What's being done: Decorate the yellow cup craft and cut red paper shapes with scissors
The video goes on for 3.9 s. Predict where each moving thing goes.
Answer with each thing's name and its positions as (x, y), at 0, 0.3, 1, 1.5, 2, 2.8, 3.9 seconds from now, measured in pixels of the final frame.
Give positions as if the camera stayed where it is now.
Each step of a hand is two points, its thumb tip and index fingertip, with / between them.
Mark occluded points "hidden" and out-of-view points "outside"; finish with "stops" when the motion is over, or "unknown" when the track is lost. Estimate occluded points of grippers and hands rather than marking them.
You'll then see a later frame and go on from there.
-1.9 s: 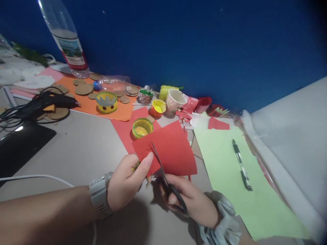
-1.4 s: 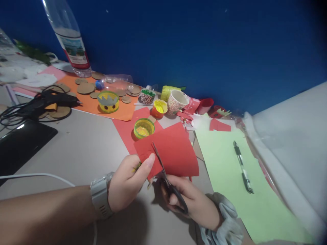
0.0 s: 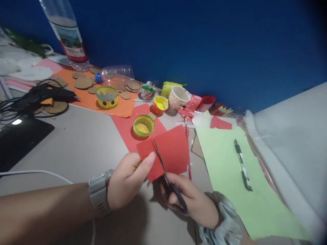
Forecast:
red paper sheet: (169, 151) (169, 152) (169, 156) (169, 157) (170, 155) (175, 157) (174, 162)
left hand: (155, 153)/(149, 174) (155, 152)/(149, 178) (155, 153)/(151, 173) (155, 153)/(148, 174) (156, 152)/(150, 174) (154, 153)/(152, 169) (156, 151)/(153, 166)
right hand: (167, 198)/(166, 198) (167, 201)/(167, 199) (169, 201)/(166, 199) (171, 201)/(167, 200) (168, 201)/(167, 200) (176, 196)/(173, 199) (179, 198)/(176, 197)

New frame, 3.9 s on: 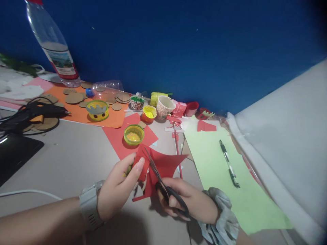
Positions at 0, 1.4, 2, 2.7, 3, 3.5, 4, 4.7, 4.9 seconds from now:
black-handled scissors: (162, 185) (160, 183) (161, 183) (160, 183) (159, 184) (160, 184) (161, 186) (158, 194) (164, 183)
red paper sheet: (161, 167) (161, 162) (159, 165) (157, 167) (156, 167) (153, 170) (153, 170) (154, 171) (160, 163)
left hand: (144, 158)/(143, 173) (153, 173)/(151, 165) (145, 161)/(139, 169) (144, 159)/(141, 175) (143, 161)/(141, 179) (143, 161)/(140, 178) (145, 161)/(141, 177) (149, 171)/(145, 183) (147, 166)/(143, 180)
right hand: (166, 200)/(167, 202) (164, 195)/(161, 199) (162, 197)/(161, 199) (160, 199)/(164, 201) (157, 201)/(164, 204) (157, 204)/(166, 206) (156, 203)/(166, 205) (161, 214)/(160, 221) (165, 202)/(161, 204)

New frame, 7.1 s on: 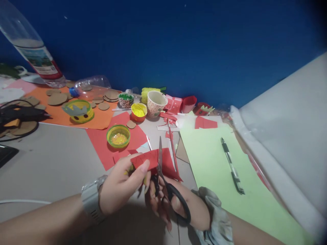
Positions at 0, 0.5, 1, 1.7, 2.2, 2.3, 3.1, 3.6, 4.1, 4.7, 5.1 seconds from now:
left hand: (150, 159)/(145, 185) (151, 161)/(147, 187) (153, 161)/(149, 185) (152, 161)/(149, 186) (152, 162)/(149, 186) (152, 162)/(148, 185) (150, 160)/(146, 188) (149, 159)/(145, 185) (143, 156)/(144, 187) stops

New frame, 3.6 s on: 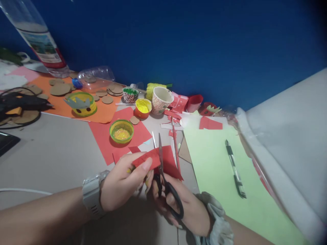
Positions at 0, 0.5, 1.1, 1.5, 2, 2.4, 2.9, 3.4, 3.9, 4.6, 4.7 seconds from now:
left hand: (153, 156)/(147, 182) (147, 152)/(146, 184) (147, 152)/(147, 183) (149, 153)/(148, 184) (150, 153)/(146, 183) (148, 152)/(146, 182) (151, 157)/(145, 177) stops
right hand: (168, 193)/(158, 197) (164, 198)/(160, 202) (164, 196)/(159, 200) (164, 196)/(159, 198) (166, 193)/(159, 199) (163, 196)/(159, 199) (165, 202)/(157, 202) stops

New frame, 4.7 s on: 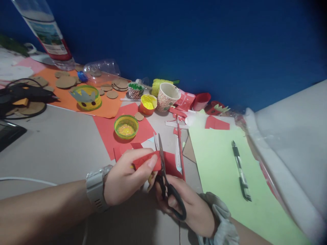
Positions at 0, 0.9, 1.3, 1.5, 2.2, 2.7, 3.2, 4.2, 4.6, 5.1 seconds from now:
small red paper piece: (148, 161) (146, 161) (146, 161) (146, 161) (143, 153) (144, 156) (149, 155) (147, 153) (148, 149) (151, 143)
left hand: (157, 154)/(150, 176) (157, 153)/(149, 177) (156, 152)/(149, 178) (157, 153)/(150, 177) (149, 141)/(148, 174) (148, 143)/(149, 173) (164, 155)/(153, 176) (157, 153)/(148, 181) (156, 148)/(149, 181) (152, 141)/(142, 166)
right hand: (169, 200)/(161, 200) (167, 200)/(162, 202) (168, 198)/(162, 201) (167, 198)/(162, 201) (166, 201)/(160, 203) (169, 201)/(161, 202) (171, 193)/(164, 195) (171, 196)/(162, 198) (169, 195)/(162, 197) (168, 198)/(160, 200)

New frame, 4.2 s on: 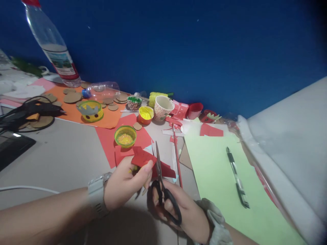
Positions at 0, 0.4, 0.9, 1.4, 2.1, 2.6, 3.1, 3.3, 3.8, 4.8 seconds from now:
black-handled scissors: (161, 182) (162, 183) (161, 183) (157, 188) (161, 181) (162, 181) (162, 183) (162, 182) (160, 182) (159, 186)
small red paper piece: (144, 159) (145, 155) (147, 150) (152, 151) (147, 149) (149, 148) (148, 151) (149, 150) (146, 153) (143, 159)
left hand: (153, 159)/(145, 186) (152, 155)/(146, 186) (148, 148)/(140, 172) (143, 146)/(139, 169) (149, 154)/(145, 171) (151, 153)/(144, 170) (151, 157)/(144, 173) (152, 156)/(146, 172) (150, 156)/(143, 174) (147, 154)/(139, 177)
right hand: (165, 199)/(159, 203) (164, 198)/(159, 202) (162, 201)/(157, 206) (160, 207)/(156, 210) (163, 192)/(159, 201) (165, 199)/(159, 204) (165, 197)/(158, 203) (165, 197)/(158, 204) (163, 198)/(158, 204) (157, 202)/(157, 208)

